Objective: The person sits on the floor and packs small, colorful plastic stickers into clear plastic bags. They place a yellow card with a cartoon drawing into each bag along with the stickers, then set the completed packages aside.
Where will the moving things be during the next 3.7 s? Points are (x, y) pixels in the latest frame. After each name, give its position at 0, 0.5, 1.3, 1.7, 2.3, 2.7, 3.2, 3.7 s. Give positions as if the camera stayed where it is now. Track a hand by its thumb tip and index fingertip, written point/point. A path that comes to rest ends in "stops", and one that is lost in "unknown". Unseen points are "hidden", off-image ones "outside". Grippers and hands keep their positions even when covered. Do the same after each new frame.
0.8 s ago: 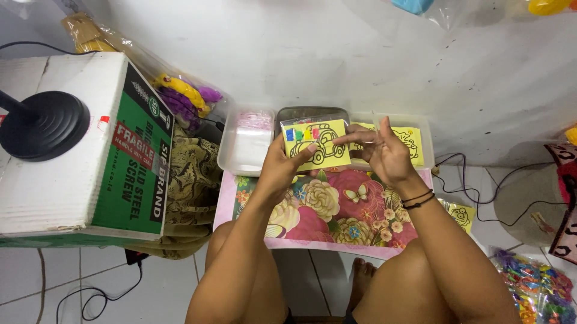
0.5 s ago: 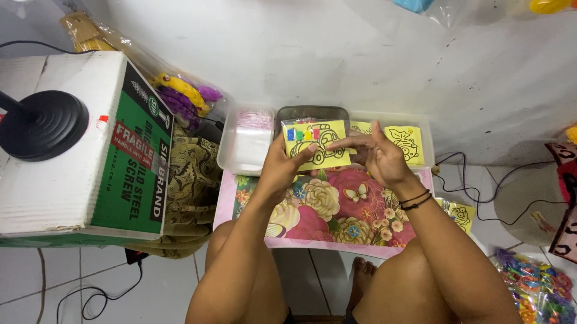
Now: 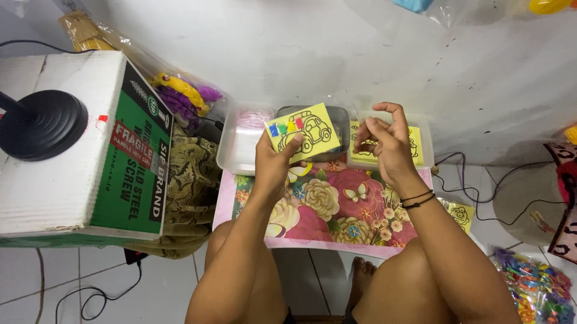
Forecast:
clear bag with yellow car card and colorful stickers: (303, 133) (331, 128) (327, 162) (328, 158) (328, 161) (329, 161) (330, 153) (327, 151)
left hand: (299, 136)/(291, 131) (316, 138)/(310, 149) (305, 141)/(297, 137) (307, 150)/(307, 133) (310, 141)/(308, 149) (304, 137)/(300, 136) (300, 148)/(306, 133) (297, 145)/(302, 126)
right hand: (369, 119)/(377, 107) (360, 127)/(399, 88) (346, 149)/(343, 122) (347, 146)/(345, 126) (354, 136)/(350, 140) (347, 143)/(347, 117) (351, 135)/(347, 131) (344, 146)/(340, 135)

